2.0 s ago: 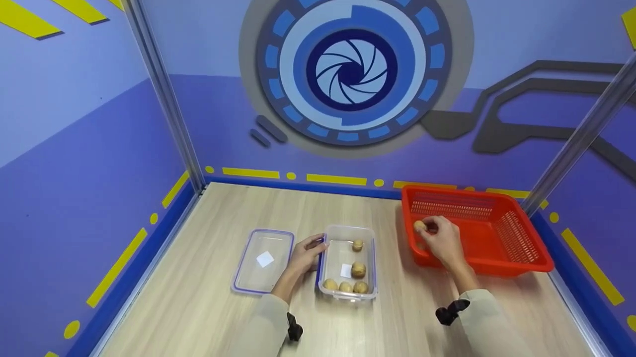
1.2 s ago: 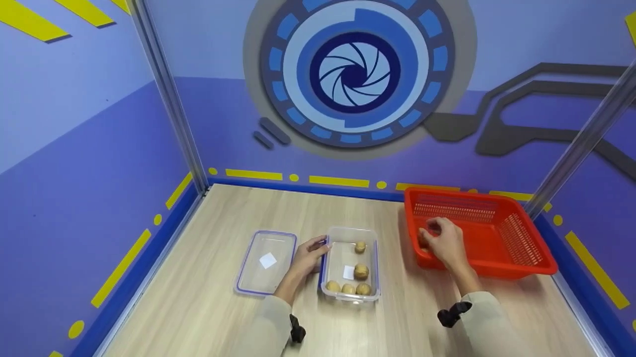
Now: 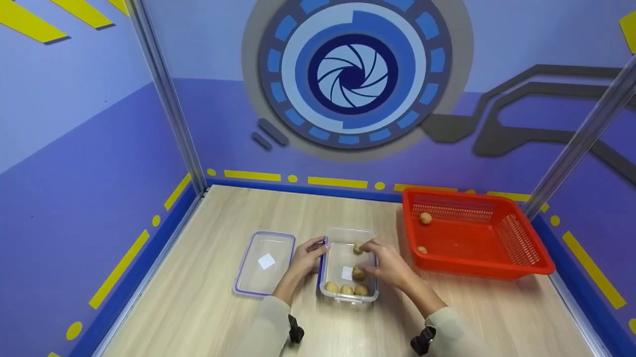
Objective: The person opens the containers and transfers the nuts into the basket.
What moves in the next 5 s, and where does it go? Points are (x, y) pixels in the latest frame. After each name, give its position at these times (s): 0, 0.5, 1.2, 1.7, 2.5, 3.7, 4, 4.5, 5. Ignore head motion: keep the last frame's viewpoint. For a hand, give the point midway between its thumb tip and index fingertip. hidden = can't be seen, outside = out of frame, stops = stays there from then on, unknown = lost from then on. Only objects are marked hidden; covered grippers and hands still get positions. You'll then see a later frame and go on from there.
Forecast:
walnut: (359, 273) (359, 273) (359, 272) (359, 272) (369, 246) (420, 228) (420, 229) (420, 229) (420, 241)
right hand: (362, 262) (358, 271) (358, 274) (360, 274) (368, 250) (423, 228) stops

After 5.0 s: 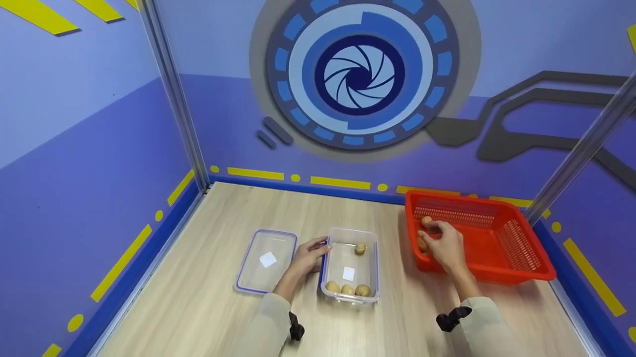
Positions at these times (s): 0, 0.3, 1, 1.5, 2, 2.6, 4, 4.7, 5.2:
walnut: (422, 243) (426, 240) (437, 231) stops
walnut: (361, 249) (361, 249) (361, 249) (361, 249) (359, 249) hidden (355, 247) (355, 249) (374, 228)
right hand: (425, 231) (421, 230) (373, 241) (359, 248) (357, 251) (354, 252) (356, 255) (354, 251) (376, 230)

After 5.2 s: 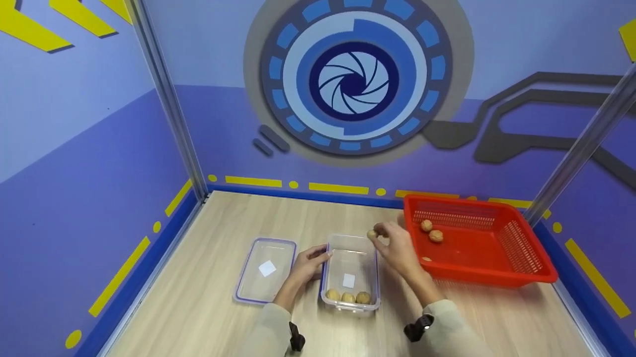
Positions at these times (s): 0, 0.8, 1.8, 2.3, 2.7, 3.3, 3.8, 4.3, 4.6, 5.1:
walnut: (373, 234) (419, 226) (419, 231) (419, 232) (420, 232) (423, 246) (451, 254) stops
right hand: (375, 236) (422, 229) (422, 232) (422, 233) (423, 233) (423, 232) (403, 235) (351, 270) (337, 286) (335, 293)

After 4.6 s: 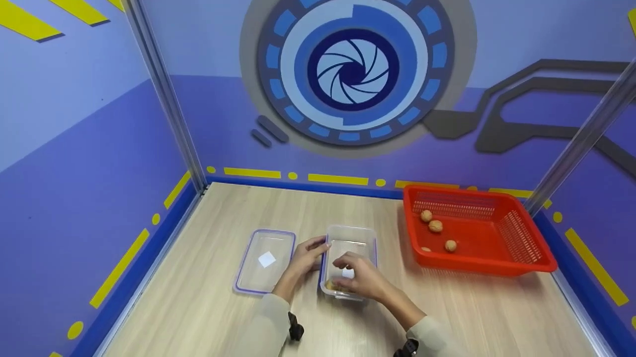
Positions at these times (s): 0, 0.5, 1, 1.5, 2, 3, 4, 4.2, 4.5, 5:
walnut: (331, 285) (331, 285) (331, 285) (331, 285) (332, 282) (385, 236) (425, 223) stops
right hand: (337, 276) (335, 284) (336, 287) (335, 289) (336, 283) (387, 240) (429, 225) stops

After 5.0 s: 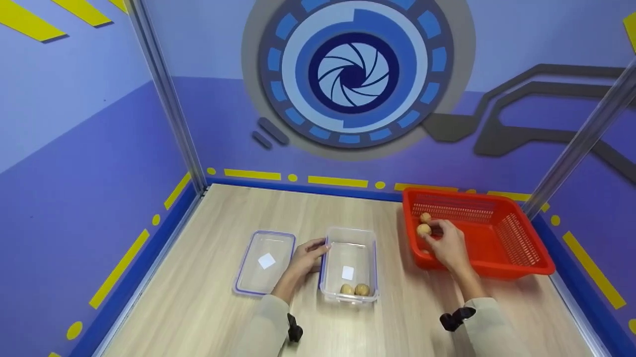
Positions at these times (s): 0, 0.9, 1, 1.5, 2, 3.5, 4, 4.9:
walnut: (347, 290) (347, 290) (347, 290) (347, 290) (347, 290) (345, 290) (346, 288) (351, 274)
right hand: (427, 232) (426, 230) (425, 230) (396, 240) (356, 273) (348, 290) (349, 292) (354, 280)

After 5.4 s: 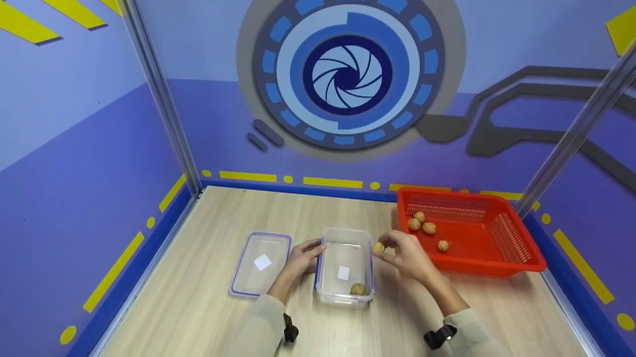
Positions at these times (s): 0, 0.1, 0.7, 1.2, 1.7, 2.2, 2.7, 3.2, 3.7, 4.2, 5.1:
walnut: (378, 248) (385, 243) (415, 228) (416, 230) (415, 232) (415, 233) (417, 243) stops
right hand: (379, 252) (387, 248) (418, 230) (421, 232) (419, 235) (419, 235) (418, 234) (396, 240) (364, 266) (355, 286) (356, 291)

